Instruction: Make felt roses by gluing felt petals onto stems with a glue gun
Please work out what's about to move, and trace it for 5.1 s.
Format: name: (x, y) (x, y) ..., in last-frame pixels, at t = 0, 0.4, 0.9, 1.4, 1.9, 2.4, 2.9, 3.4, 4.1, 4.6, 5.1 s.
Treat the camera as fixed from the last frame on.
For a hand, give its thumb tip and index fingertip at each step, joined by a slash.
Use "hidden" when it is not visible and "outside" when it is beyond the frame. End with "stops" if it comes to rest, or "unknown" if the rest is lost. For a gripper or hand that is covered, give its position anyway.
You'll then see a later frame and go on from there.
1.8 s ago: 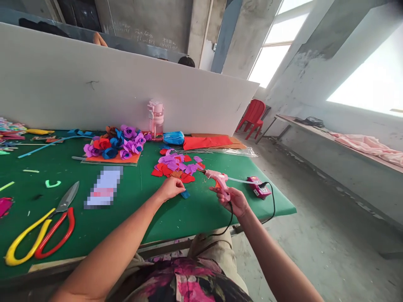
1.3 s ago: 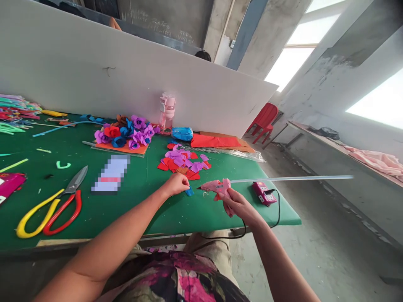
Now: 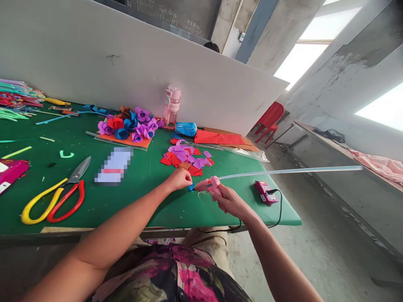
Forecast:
pink hot glue gun: (210, 185) (209, 185) (210, 184) (211, 184) (213, 183) (230, 175) (226, 178) stops
blue felt petal: (191, 188) (191, 188) (191, 187) (192, 187) (192, 187) (191, 178) (186, 169) (175, 160) (189, 149) stops
left hand: (190, 184)/(191, 187) (190, 184)/(191, 187) (190, 184)/(191, 187) (191, 184)/(191, 187) (191, 184)/(191, 186) (193, 174)/(189, 175) (187, 165)/(184, 167) (175, 157)/(174, 161) (180, 151)/(177, 155) (184, 155)/(179, 158) (187, 158)/(182, 160)

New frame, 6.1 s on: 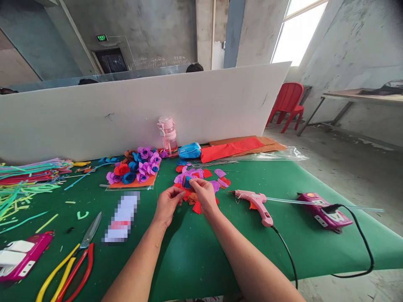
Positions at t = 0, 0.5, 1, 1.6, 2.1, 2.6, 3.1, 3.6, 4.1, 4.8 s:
left hand: (187, 192)/(184, 195) (187, 192)/(185, 194) (187, 192)/(185, 194) (186, 192)/(185, 194) (187, 192)/(185, 194) (187, 192)/(185, 194) (186, 191)/(184, 193) (179, 188)/(181, 188) (176, 186)/(179, 183) (178, 187)/(178, 181)
right hand: (190, 180)/(189, 186) (189, 180)/(188, 185) (188, 181)/(188, 186) (188, 180)/(187, 185) (188, 181)/(186, 184) (188, 180)/(185, 184) (181, 188)/(180, 183) (180, 190)/(181, 181) (178, 192)/(181, 186) (180, 192)/(183, 186)

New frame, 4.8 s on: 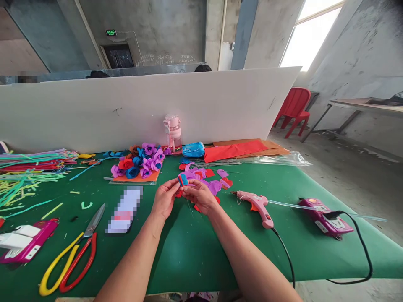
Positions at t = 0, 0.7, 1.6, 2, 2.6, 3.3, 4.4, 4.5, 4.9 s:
left hand: (181, 184)/(182, 178) (182, 185)/(181, 179) (181, 183)/(181, 184) stops
right hand: (184, 188)/(186, 183) (181, 189)/(185, 185) (180, 188)/(183, 189) (181, 186)/(184, 190) (182, 187)/(183, 190) (180, 190)/(180, 191) stops

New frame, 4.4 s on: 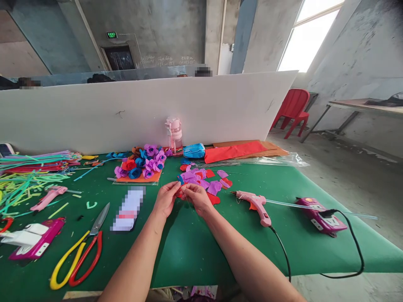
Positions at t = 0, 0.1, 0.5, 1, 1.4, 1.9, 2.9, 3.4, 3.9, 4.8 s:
left hand: (182, 183)/(182, 185) (182, 183)/(182, 185) (181, 184)/(180, 184) (181, 184)/(180, 185) (183, 184)/(182, 185) (188, 188)/(187, 188) stops
right hand: (182, 188)/(182, 192) (182, 188)/(182, 192) (182, 188)/(182, 191) (181, 188)/(182, 192) (186, 183)/(187, 185) (188, 183)/(190, 186) (193, 183)/(193, 183) (191, 185)/(190, 186) (192, 185)/(191, 184) (188, 184)/(188, 186)

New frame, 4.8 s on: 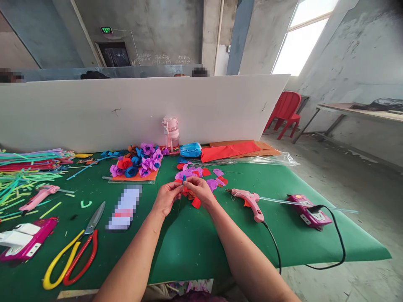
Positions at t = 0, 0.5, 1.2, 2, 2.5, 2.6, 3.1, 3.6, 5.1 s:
thin wire stem: (179, 204) (179, 204) (179, 204) hidden hidden hidden hidden hidden (162, 195)
left hand: (185, 186)/(185, 187) (185, 186)/(185, 186) (187, 186)/(185, 188) (187, 185)/(188, 187) (186, 185)/(185, 187) (186, 186)/(186, 188) (187, 186)/(185, 190) (188, 187)/(186, 191) (179, 159)/(177, 158)
right hand: (185, 182)/(185, 184) (186, 181)/(186, 185) (189, 178)/(187, 183) (187, 179)/(188, 182) (191, 174)/(186, 180) (187, 177)/(186, 183) (189, 175)/(185, 184) (186, 179)/(186, 185) (174, 192)/(178, 198)

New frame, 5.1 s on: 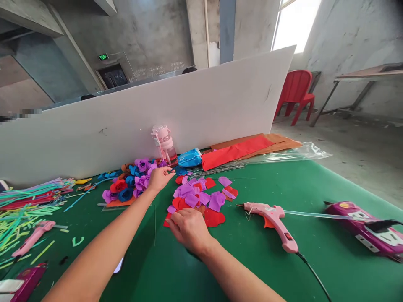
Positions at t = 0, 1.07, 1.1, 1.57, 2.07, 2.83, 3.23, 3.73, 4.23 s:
small blue felt petal: (181, 171) (181, 171) (181, 171) (181, 171) (177, 177) (174, 180) (169, 194) stops
purple felt petal: hidden (182, 172) (182, 172) (166, 165) hidden hidden (170, 185) stops
left hand: (175, 173)/(173, 172) (179, 176)/(179, 173) (180, 176)/(179, 173) (174, 174)/(170, 173) (174, 174)/(172, 176) (174, 185)/(171, 185) (168, 206)/(165, 211) (194, 204)/(193, 199) (185, 184)/(185, 183)
right hand: (169, 221)/(176, 227) (167, 224)/(174, 230) (167, 224)/(174, 230) (167, 223)/(174, 229) (166, 226)/(174, 231) (162, 236)/(171, 237) (165, 235)/(173, 239) (209, 186)/(209, 191) (217, 181)/(215, 188)

